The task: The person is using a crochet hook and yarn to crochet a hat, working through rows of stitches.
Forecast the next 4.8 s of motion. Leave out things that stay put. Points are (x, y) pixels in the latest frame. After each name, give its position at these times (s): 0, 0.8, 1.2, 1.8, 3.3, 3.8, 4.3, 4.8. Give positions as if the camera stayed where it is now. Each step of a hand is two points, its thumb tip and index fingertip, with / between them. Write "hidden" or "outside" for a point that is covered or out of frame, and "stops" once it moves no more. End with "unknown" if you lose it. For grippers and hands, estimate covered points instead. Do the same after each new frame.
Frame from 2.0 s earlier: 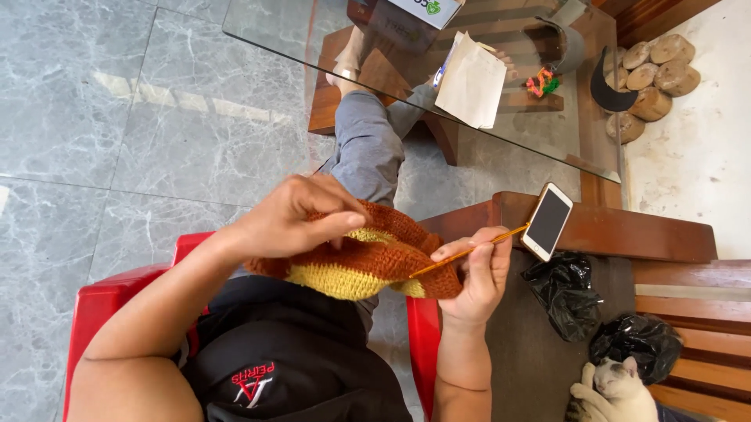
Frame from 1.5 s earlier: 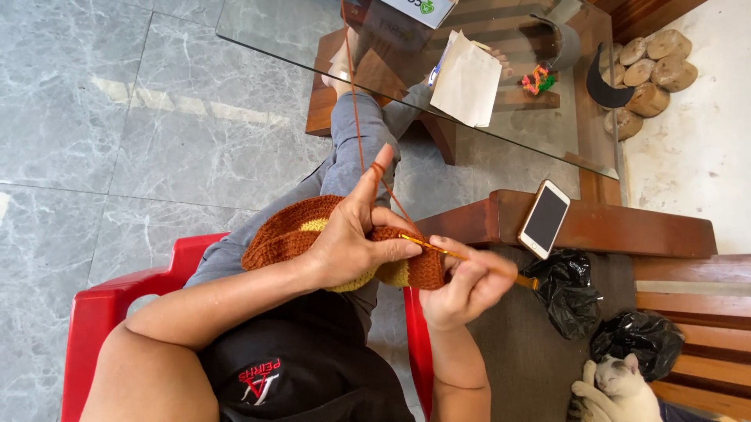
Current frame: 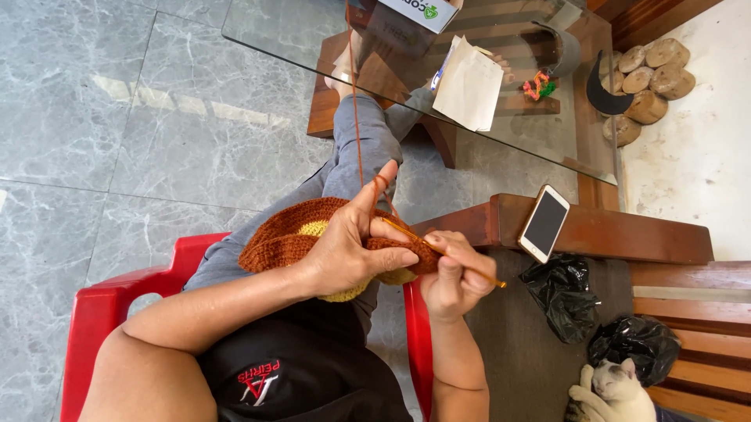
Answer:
rust and yellow crocheted hat: (307, 237) (299, 232) (290, 232) (305, 228) (294, 232) (354, 264) (298, 239) (301, 237)
orange-gold crochet hook: (444, 252) (444, 265) (475, 266) (462, 260) (468, 254) (473, 242) (419, 276) (421, 253)
rust-brown working yarn: (358, 135) (355, 139) (344, 139) (349, 148) (352, 148) (351, 145) (350, 142) (355, 138)
left hand: (416, 259)/(395, 164) (408, 263)/(402, 165) (396, 252)/(409, 187) (396, 271)/(417, 205) (401, 256)/(414, 208) (365, 240)/(367, 250) (409, 249)/(404, 176) (408, 255)/(384, 159)
right hand: (450, 256)/(448, 253) (448, 277)/(448, 269) (497, 271)/(488, 265) (475, 258)/(470, 262) (479, 256)/(480, 251) (486, 239)/(481, 240) (410, 271)/(418, 280) (417, 262)/(422, 261)

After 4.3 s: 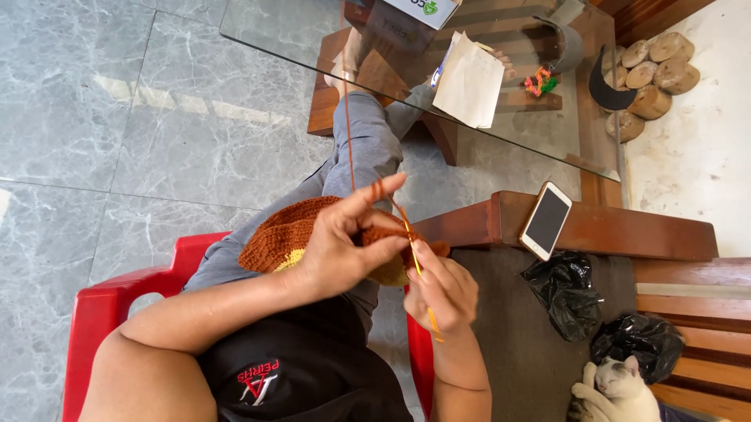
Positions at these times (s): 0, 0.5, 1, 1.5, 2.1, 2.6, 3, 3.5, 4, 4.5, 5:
rust and yellow crocheted hat: (298, 239) (301, 236) (286, 235) (303, 237) (362, 266) (305, 235) (309, 222) (309, 239) (353, 264) (294, 235) (350, 270)
orange-gold crochet hook: (420, 275) (422, 252) (463, 280) (424, 255) (478, 278) (466, 260) (473, 265) (444, 258) (453, 239) (427, 245) (465, 247)
rust-brown working yarn: (350, 141) (354, 136) (340, 133) (352, 140) (343, 139) (357, 140) (359, 144) (366, 146) (349, 144) (353, 142) (354, 141)
left hand: (410, 248)/(404, 174) (409, 254)/(384, 157) (393, 241)/(398, 175) (410, 254)/(405, 178) (383, 247)/(409, 217) (412, 267)/(420, 192) (391, 283)/(428, 218) (422, 274)/(433, 196) (359, 225)/(401, 191) (405, 258)/(399, 172) (396, 245)/(403, 185)
right hand: (411, 270)/(419, 279) (418, 261)/(423, 260) (475, 287)/(476, 282) (418, 259)/(422, 264) (486, 282)/(482, 279) (476, 264)/(474, 258) (488, 270)/(483, 265) (449, 258)/(452, 259) (465, 232)/(463, 234) (420, 251)/(430, 260) (487, 250)/(474, 247)

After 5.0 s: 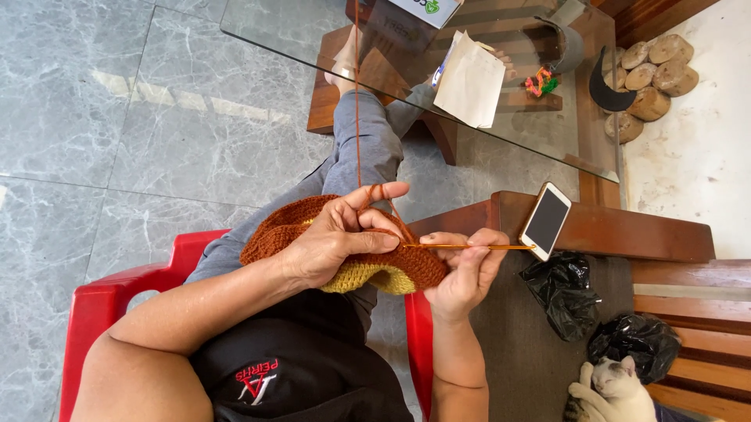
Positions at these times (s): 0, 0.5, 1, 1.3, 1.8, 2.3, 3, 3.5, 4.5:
rust and yellow crocheted hat: (352, 267) (289, 234) (357, 261) (302, 233) (358, 264) (301, 232) (314, 234) (315, 239) (302, 222)
orange-gold crochet hook: (467, 246) (434, 296) (476, 275) (447, 261) (462, 272) (452, 245) (469, 262) (444, 278) (482, 266)
left hand: (399, 243)/(406, 183) (401, 237)/(399, 178) (393, 234)/(398, 190) (413, 256)/(415, 187) (399, 242)/(407, 196) (412, 259)/(424, 207) (414, 283)/(395, 154) (421, 263)/(398, 182) (399, 268)/(413, 177)
right hand: (489, 249)/(477, 246) (423, 278)/(423, 283) (480, 281)/(475, 276) (445, 259)/(447, 258) (470, 278)/(467, 274) (458, 248)/(454, 246) (476, 261)/(475, 255) (439, 279)/(451, 276) (499, 269)/(491, 265)

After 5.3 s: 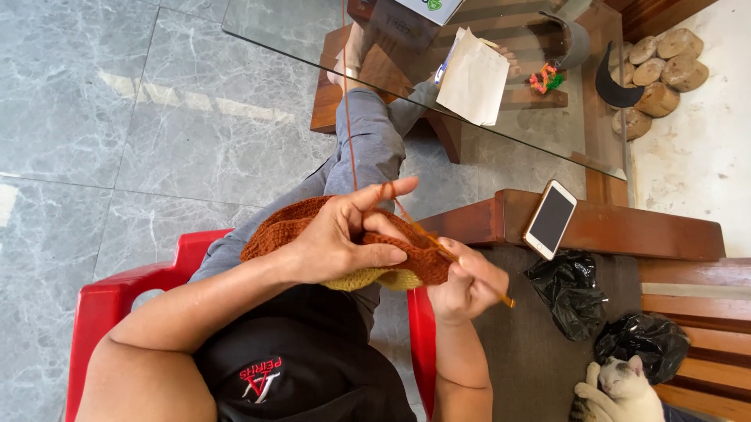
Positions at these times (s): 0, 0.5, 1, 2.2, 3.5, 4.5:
rust and yellow crocheted hat: (299, 229) (354, 270) (351, 275) (294, 227) (305, 232) (312, 242)
orange-gold crochet hook: (458, 260) (478, 260) (426, 262) (470, 281) (458, 266) (436, 264)
left hand: (407, 261)/(418, 178) (397, 248)/(409, 180) (400, 256)/(404, 182) (399, 256)/(417, 196) (415, 271)/(429, 222) (426, 273)/(419, 182)
right hand: (463, 265)/(462, 264) (496, 265)/(487, 259) (431, 272)/(427, 277) (477, 288)/(472, 284) (465, 273)/(465, 264) (433, 262)/(433, 266)

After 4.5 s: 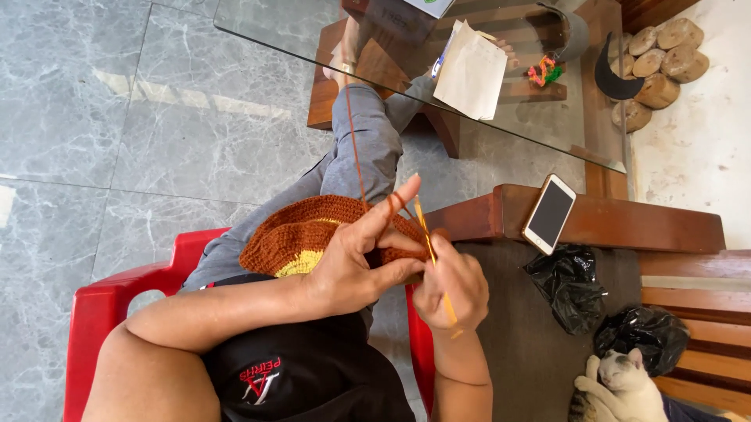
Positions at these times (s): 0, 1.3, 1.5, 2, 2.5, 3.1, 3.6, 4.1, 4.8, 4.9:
rust and yellow crocheted hat: (310, 241) (298, 233) (281, 223) (378, 256) (363, 298) (362, 305) (322, 315) (279, 321) (286, 326) (289, 330)
orange-gold crochet hook: (435, 263) (445, 272) (446, 254) (460, 149) (486, 268) (462, 292) (437, 325) (337, 263) (374, 346) (350, 349)
rust-brown working yarn: (353, 138) (348, 139) (334, 141) (284, 46) (363, 122) (382, 171) (325, 121) (298, 127) (265, 126) (264, 129)
left hand: (425, 271)/(417, 180) (409, 257)/(423, 245) (391, 243)/(391, 246) (417, 149)/(400, 151) (451, 250)/(456, 245) (418, 289)/(449, 227) (361, 286)/(384, 225) (327, 301)/(348, 211) (325, 282)/(333, 241) (317, 266)/(327, 231)
right hand: (432, 260)/(432, 264) (439, 271)/(444, 270) (383, 271)/(398, 243) (474, 281)/(477, 272) (506, 275)/(482, 255) (492, 320)/(467, 295) (466, 342)/(447, 325) (337, 325)/(337, 309) (393, 348)/(391, 338) (342, 350)/(348, 345)

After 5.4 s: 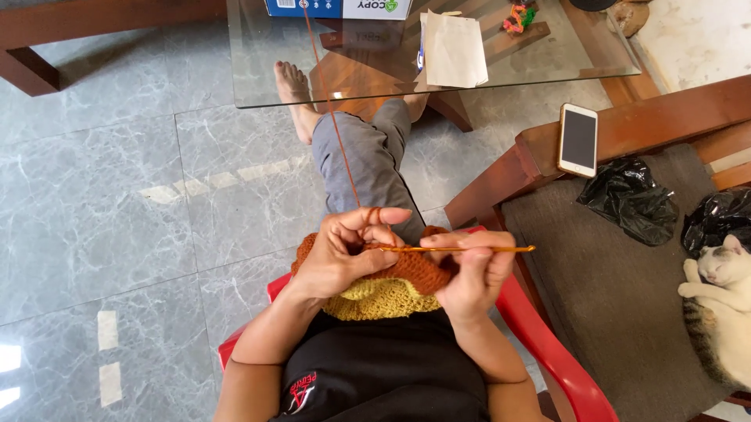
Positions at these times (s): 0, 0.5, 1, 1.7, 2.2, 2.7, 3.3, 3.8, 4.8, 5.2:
orange-gold crochet hook: (455, 249) (452, 236) (432, 252) (425, 250) (419, 242) (420, 242) (475, 258) (437, 256) (475, 272) (452, 239)
left hand: (397, 258)/(404, 214) (414, 260)/(378, 168) (404, 253)/(385, 176) (413, 261)/(379, 173) (407, 251)/(359, 174) (409, 253)/(355, 174) (395, 252)/(380, 188) (416, 259)/(383, 183) (387, 264)/(392, 233) (399, 258)/(403, 218)
right hand: (489, 251)/(464, 248) (484, 236)/(465, 234) (434, 266)/(436, 256) (425, 264)/(429, 254) (424, 254)/(425, 245) (424, 255)/(425, 247) (502, 267)/(486, 259) (445, 274)/(444, 265) (499, 279)/(486, 272) (486, 237)/(474, 234)

